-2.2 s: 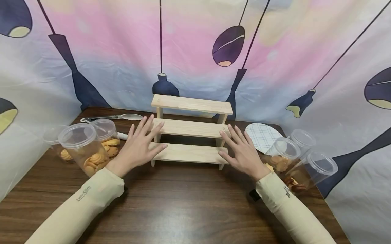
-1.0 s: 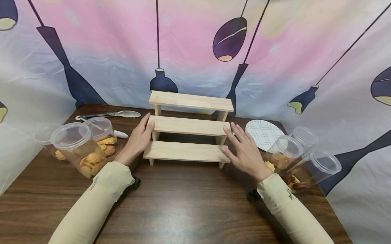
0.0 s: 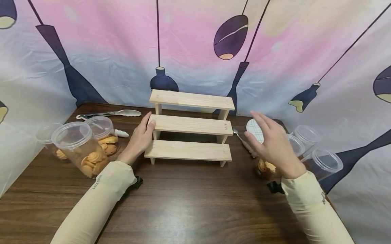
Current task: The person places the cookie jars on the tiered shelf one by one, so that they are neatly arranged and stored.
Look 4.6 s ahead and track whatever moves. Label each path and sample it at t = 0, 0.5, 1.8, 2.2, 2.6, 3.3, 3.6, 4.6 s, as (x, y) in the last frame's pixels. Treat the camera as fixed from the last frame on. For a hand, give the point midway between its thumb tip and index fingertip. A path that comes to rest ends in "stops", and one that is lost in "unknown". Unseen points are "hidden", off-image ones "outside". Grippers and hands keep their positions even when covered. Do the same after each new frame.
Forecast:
clear jar of brown and golden star cookies: (278, 158) (278, 158) (277, 158) (277, 157) (277, 158) (277, 157) (276, 156) (256, 102)
right hand: (244, 123) (271, 128) (276, 138) (275, 139) (274, 140) (275, 141) (275, 138) (255, 76)

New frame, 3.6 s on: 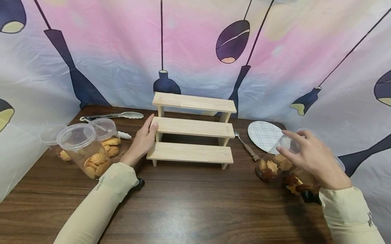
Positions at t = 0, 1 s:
clear jar of brown and golden star cookies: (278, 158) (258, 104)
right hand: (276, 140) (257, 79)

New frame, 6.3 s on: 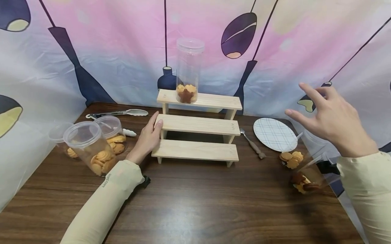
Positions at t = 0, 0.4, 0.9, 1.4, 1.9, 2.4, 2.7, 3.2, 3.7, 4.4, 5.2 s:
clear jar of golden flat cookies: (302, 147) (302, 147) (302, 147) (302, 147) (302, 147) (304, 147) (304, 147) (305, 148) (305, 147) (306, 137) (293, 104)
right hand: (291, 97) (299, 111) (308, 121) (307, 125) (306, 126) (305, 127) (304, 128) (304, 129) (304, 129) (306, 117) (294, 79)

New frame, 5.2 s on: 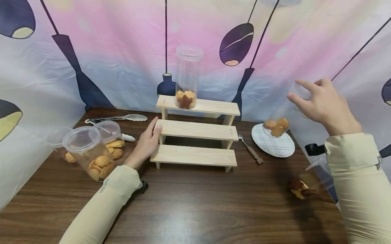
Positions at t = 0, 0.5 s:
clear jar of golden flat cookies: (288, 110) (274, 86)
right hand: (290, 85) (274, 63)

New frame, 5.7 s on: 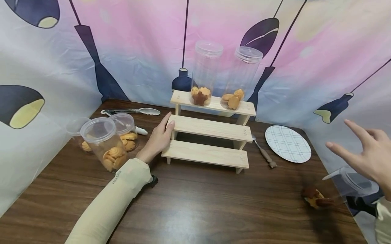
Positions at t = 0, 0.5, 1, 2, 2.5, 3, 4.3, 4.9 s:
clear jar of dark brown mixed cookies: (337, 188) (337, 188) (337, 188) (335, 189) (335, 189) (332, 185) (297, 142) (282, 124)
right hand: (337, 129) (342, 149) (339, 156) (337, 164) (336, 166) (335, 163) (292, 121) (277, 100)

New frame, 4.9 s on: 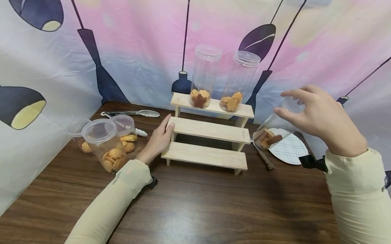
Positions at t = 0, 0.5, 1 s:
clear jar of dark brown mixed cookies: (279, 123) (259, 112) (229, 108)
right hand: (274, 102) (252, 91) (217, 89)

